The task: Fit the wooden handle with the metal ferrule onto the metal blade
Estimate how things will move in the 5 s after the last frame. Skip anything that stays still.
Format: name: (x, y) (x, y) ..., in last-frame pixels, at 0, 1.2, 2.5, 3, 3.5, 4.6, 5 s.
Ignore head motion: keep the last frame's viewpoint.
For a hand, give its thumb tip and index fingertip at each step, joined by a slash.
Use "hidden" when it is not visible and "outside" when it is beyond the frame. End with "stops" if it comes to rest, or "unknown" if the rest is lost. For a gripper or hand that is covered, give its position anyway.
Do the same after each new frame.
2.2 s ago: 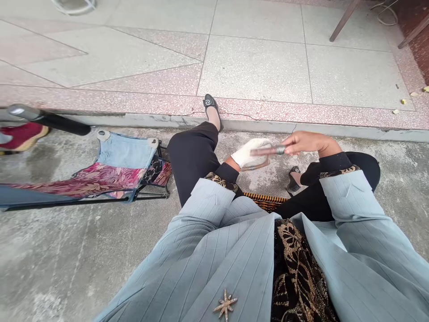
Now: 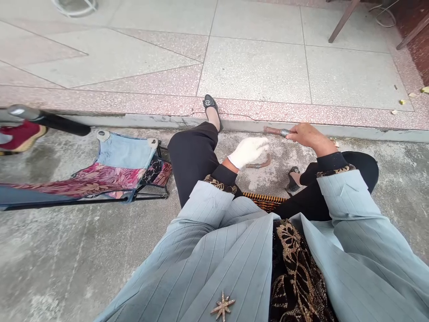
wooden handle with metal ferrule: (286, 133) (290, 123) (283, 127) (295, 112) (285, 132) (282, 167) (301, 105)
curved metal sickle blade: (260, 165) hidden hidden (257, 163) (273, 166) (263, 166) (263, 165)
left hand: (267, 146)/(267, 147) (271, 149)/(275, 150) (271, 154)/(269, 157) (267, 145)/(267, 153) (270, 154)/(270, 153) (268, 152)/(268, 154) (270, 154)/(269, 157)
right hand: (287, 139)/(291, 142) (291, 128)/(294, 135) (283, 134)/(287, 138) (297, 116)/(295, 124) (287, 137)/(291, 139) (286, 171)/(291, 169) (300, 103)/(300, 116)

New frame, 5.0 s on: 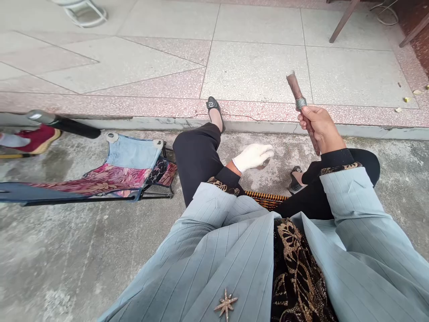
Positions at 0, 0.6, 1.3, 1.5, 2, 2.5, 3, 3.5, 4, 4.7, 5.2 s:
wooden handle with metal ferrule: (301, 104) (284, 164) (283, 163) (283, 133) (284, 128) (286, 125) (283, 162) (284, 123) (289, 114) (284, 153) (283, 129)
curved metal sickle blade: (264, 164) (258, 166) (256, 171) (255, 172) (264, 163) (266, 160) (259, 168) (257, 169) (255, 170) (259, 167) hidden
left hand: (271, 153)/(271, 156) (257, 136)/(260, 139) (269, 149)/(269, 152) (270, 144)/(270, 152) (265, 145)/(267, 147) (268, 145)/(267, 151) (270, 150)/(268, 156) (272, 154)/(271, 158) (272, 150)/(270, 156) (257, 134)/(259, 139) (272, 153)/(270, 156)
right hand: (299, 102)/(300, 114) (291, 168)/(289, 168) (288, 167)/(292, 167) (284, 141)/(283, 144) (286, 133)/(289, 135) (286, 132)/(284, 136) (289, 166)/(291, 166) (283, 128)/(287, 132) (291, 116)/(292, 124) (289, 158)/(286, 160) (285, 134)/(288, 135)

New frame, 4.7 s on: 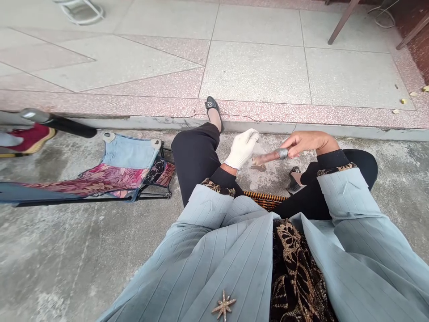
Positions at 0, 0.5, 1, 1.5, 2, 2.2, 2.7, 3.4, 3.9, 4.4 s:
wooden handle with metal ferrule: (283, 154) (282, 129) (306, 100) (279, 164) (283, 135) (276, 172) (273, 144) (272, 155) (273, 134) (277, 134)
left hand: (256, 135)/(259, 140) (271, 153)/(269, 157) (271, 151)/(269, 157) (261, 146)/(263, 150) (269, 160)/(268, 160) (265, 159)/(264, 161) (267, 163)/(267, 163) (261, 155)/(262, 156) (263, 156)/(262, 156) (265, 161)/(264, 164)
right hand: (288, 159)/(285, 160) (284, 134)/(287, 136) (303, 105)/(299, 114) (284, 164)/(286, 165) (285, 141)/(287, 142) (280, 171)/(282, 171) (275, 151)/(278, 153) (276, 159)/(279, 161) (274, 140)/(276, 140) (278, 141)/(278, 144)

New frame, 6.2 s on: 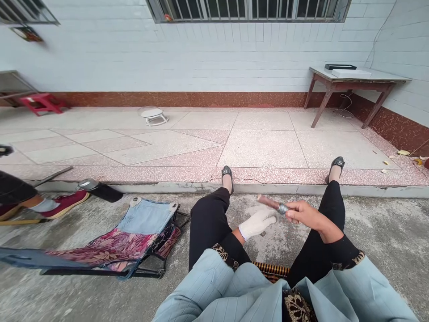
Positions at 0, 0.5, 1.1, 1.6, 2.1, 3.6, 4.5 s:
wooden handle with metal ferrule: (283, 209) (285, 220) (291, 200) (294, 195) (282, 240) (292, 206) (292, 200)
curved metal sickle blade: (263, 233) (263, 236) (268, 242) (271, 244) (264, 234) (271, 240) hidden
left hand: (277, 217)/(274, 222) (270, 213)/(269, 217) (277, 223)/(277, 228) (282, 230)/(280, 235) (273, 214)/(273, 219) (280, 227)/(281, 231) (279, 224)/(280, 227)
right hand: (285, 215)/(285, 220) (289, 225)/(289, 224) (294, 204)/(295, 204) (295, 199)/(293, 201) (286, 244)/(288, 245) (295, 210)/(296, 209) (295, 204)/(296, 205)

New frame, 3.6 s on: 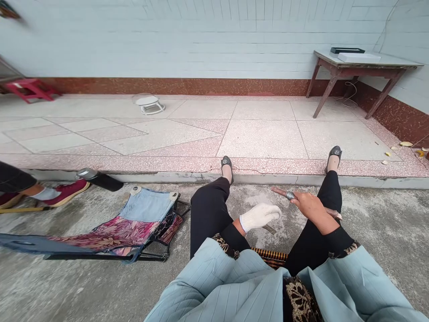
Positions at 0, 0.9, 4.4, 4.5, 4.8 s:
wooden handle with metal ferrule: (290, 196) (290, 190) (289, 211) (290, 198) (292, 168)
curved metal sickle blade: (269, 228) hidden (264, 225) (254, 228) (262, 221)
left hand: (278, 215)/(279, 219) (277, 212)/(278, 216) (274, 206)/(274, 208) (274, 201)/(274, 204) (283, 206)/(280, 209)
right hand: (293, 200)/(294, 199) (294, 194)/(295, 195) (289, 207)/(288, 205) unknown

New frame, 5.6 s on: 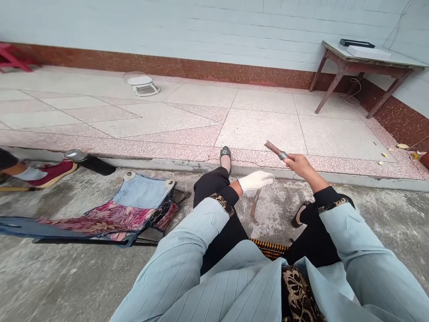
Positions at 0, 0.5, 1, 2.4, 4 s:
wooden handle with metal ferrule: (283, 156) (280, 177) (282, 190) (288, 160) (282, 172)
curved metal sickle blade: (255, 205) (257, 202) (255, 207) (264, 207) hidden
right hand: (285, 159)/(284, 163) (285, 181)/(282, 183) (285, 190)/(287, 192) (289, 164)/(292, 168) (287, 179)/(286, 182)

